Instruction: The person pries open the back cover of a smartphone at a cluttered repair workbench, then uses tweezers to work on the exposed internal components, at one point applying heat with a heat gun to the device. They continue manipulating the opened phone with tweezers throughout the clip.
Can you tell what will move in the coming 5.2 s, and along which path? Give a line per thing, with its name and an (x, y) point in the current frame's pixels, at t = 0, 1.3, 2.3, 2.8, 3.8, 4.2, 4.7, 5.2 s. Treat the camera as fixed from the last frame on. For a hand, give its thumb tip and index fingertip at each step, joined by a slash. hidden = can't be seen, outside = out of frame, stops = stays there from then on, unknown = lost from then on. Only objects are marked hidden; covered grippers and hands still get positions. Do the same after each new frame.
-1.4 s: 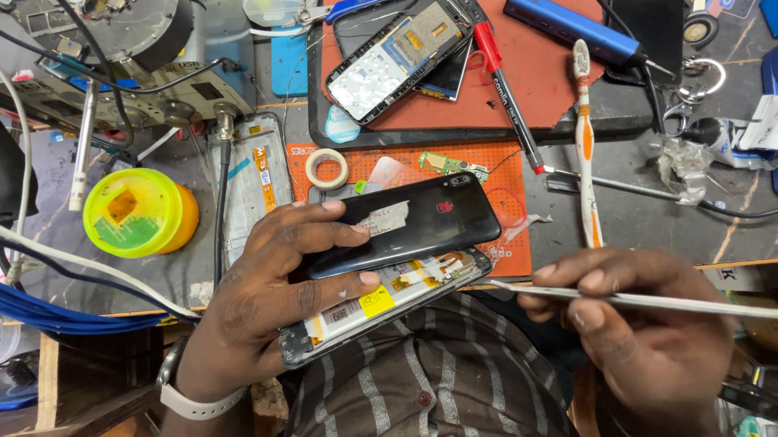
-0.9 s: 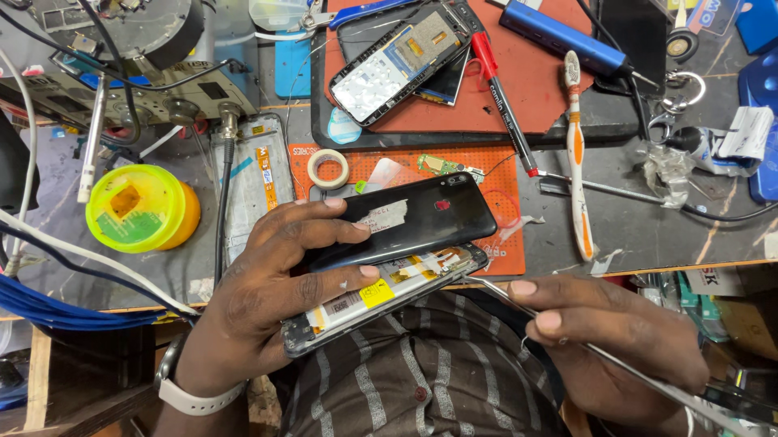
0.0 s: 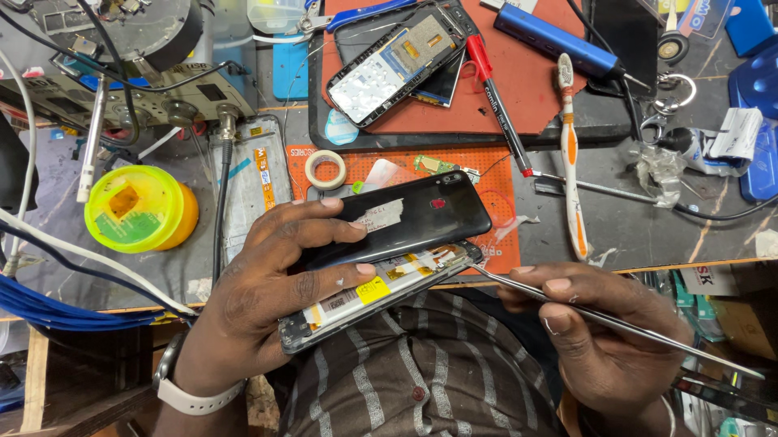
curved metal tweezers: (620, 323) (615, 288) (638, 370) (644, 379) (682, 306) (607, 297) (669, 334) (654, 358)
opened smartphone body with yellow battery sticker: (382, 295) (380, 300) (378, 303) (378, 304) (375, 308) (377, 312) (375, 305) (374, 306)
black phone back cover: (391, 221) (390, 230) (389, 233) (387, 235) (385, 241) (388, 243) (386, 237) (384, 237)
left hand: (350, 315)/(370, 270) (349, 320)/(368, 280) (347, 326)/(366, 283) (347, 326)/(366, 287) (338, 324)/(360, 289) stops
right hand: (556, 306)/(557, 286) (554, 297)/(578, 269) (528, 318)/(552, 319) (527, 318)/(543, 326) (530, 302)/(547, 311) (551, 319)/(564, 329) (535, 309)/(547, 311) (525, 312)/(531, 327)

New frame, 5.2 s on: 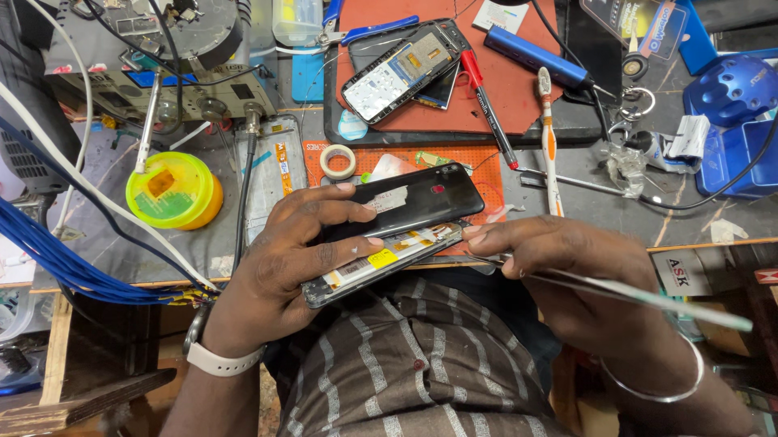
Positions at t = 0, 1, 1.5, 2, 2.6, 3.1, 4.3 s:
curved metal tweezers: (614, 289) (611, 271) (625, 269) (607, 288) (628, 302) (489, 243) (469, 285)
right hand: (513, 264)/(517, 273) (503, 275)/(514, 275) (519, 263)/(527, 257) (519, 294)/(523, 289) (560, 328)/(555, 317) (473, 263)/(482, 256) (467, 258)/(463, 243)

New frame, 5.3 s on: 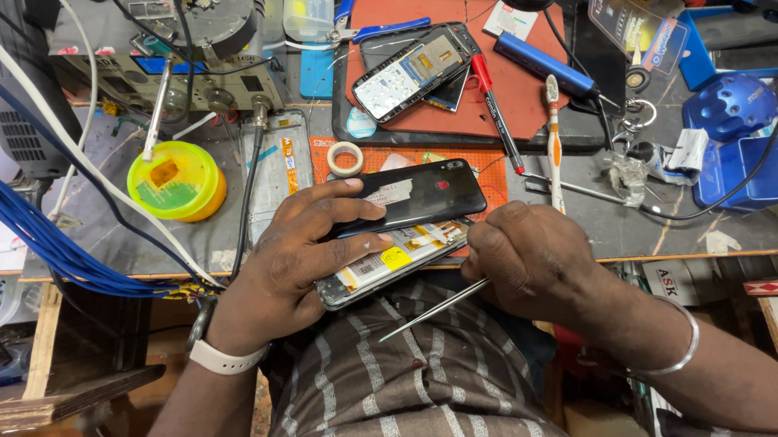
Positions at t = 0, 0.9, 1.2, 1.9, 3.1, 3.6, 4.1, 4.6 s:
curved metal tweezers: (468, 291) (474, 288) (466, 289) (490, 301) (638, 303) (591, 305) (596, 276) (604, 303)
left hand: (341, 276)/(386, 240) (338, 274)/(383, 241) (347, 271)/(385, 239) (344, 270)/(386, 238) (365, 270)/(382, 230) (366, 274)/(384, 232) stops
right hand: (459, 260)/(479, 239) (497, 259)/(476, 233) (469, 241)/(479, 235) (491, 267)/(507, 246) (572, 253)/(550, 226) (532, 276)/(532, 253) (510, 250)/(511, 235) (504, 274)/(497, 253)

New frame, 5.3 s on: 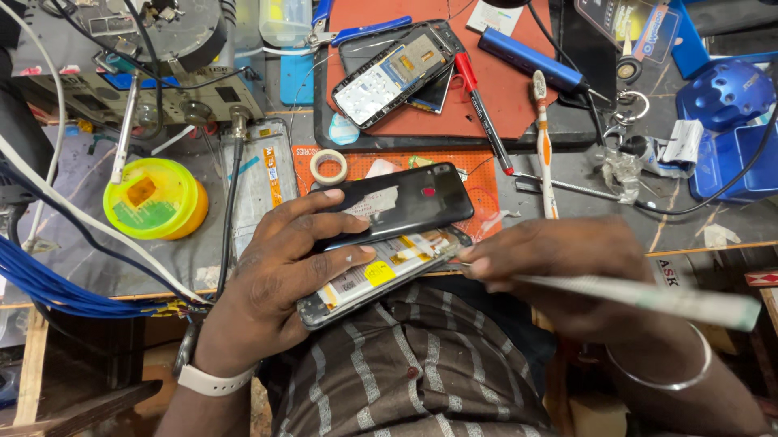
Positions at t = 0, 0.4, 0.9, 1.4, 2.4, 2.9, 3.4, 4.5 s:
curved metal tweezers: (608, 289) (626, 231) (611, 233) (631, 244) (603, 250) (570, 230) (560, 221) (623, 273)
right hand: (493, 285)/(483, 271) (570, 242)/(564, 239) (537, 269)/(549, 241) (519, 255)/(542, 242) (507, 250)/(530, 234) (504, 246)/(518, 229) (504, 241)/(509, 228) (509, 265)/(524, 255)

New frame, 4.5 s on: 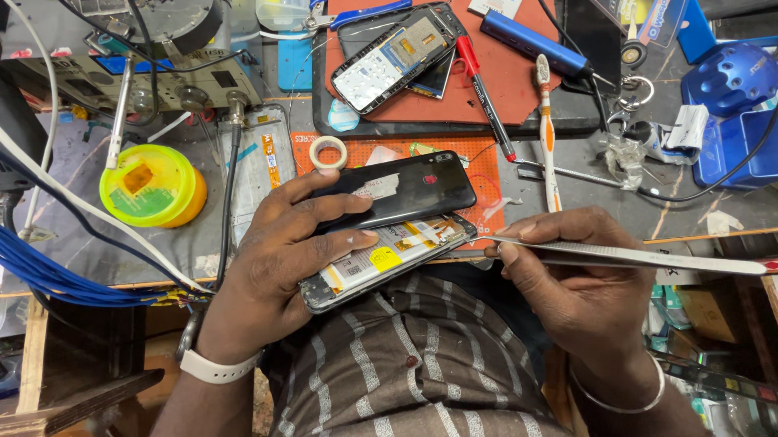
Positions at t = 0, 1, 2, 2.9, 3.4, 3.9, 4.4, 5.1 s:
curved metal tweezers: (626, 256) (590, 222) (625, 245) (613, 240) (581, 212) (570, 204) (626, 241) (619, 232)
right hand: (512, 250)/(527, 239) (504, 232)/(510, 217) (511, 249)/(522, 234) (508, 239)/(513, 226) (510, 230)/(508, 215) (507, 229)/(500, 220) (509, 250)/(513, 239) (509, 237)/(512, 225)

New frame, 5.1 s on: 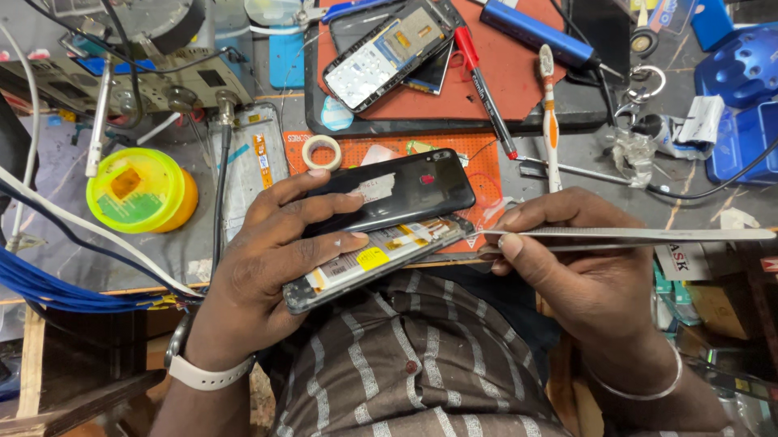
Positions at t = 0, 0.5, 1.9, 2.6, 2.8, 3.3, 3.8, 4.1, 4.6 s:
curved metal tweezers: (626, 235) (617, 224) (496, 133) (476, 115) stops
opened smartphone body with yellow battery sticker: (378, 261) (376, 258) (383, 249) (385, 248) (393, 227) stops
black phone back cover: (383, 193) (382, 191) (397, 180) (394, 182) (385, 174) stops
dark grey heat gun: (10, 141) (10, 141) (10, 141) (10, 141) (10, 141) outside outside outside outside
left hand: (350, 282)/(362, 237) (352, 279)/(364, 234) (326, 276)/(350, 236) (339, 273)/(361, 227) (261, 316)/(199, 254) (49, 152)/outside outside outside outside
right hand: (510, 240)/(513, 228) (506, 237)/(505, 222) (517, 184)/(537, 161) (452, 216)/(451, 199) (441, 204)/(452, 192) (441, 198)/(447, 183) (451, 202)/(449, 180) stops

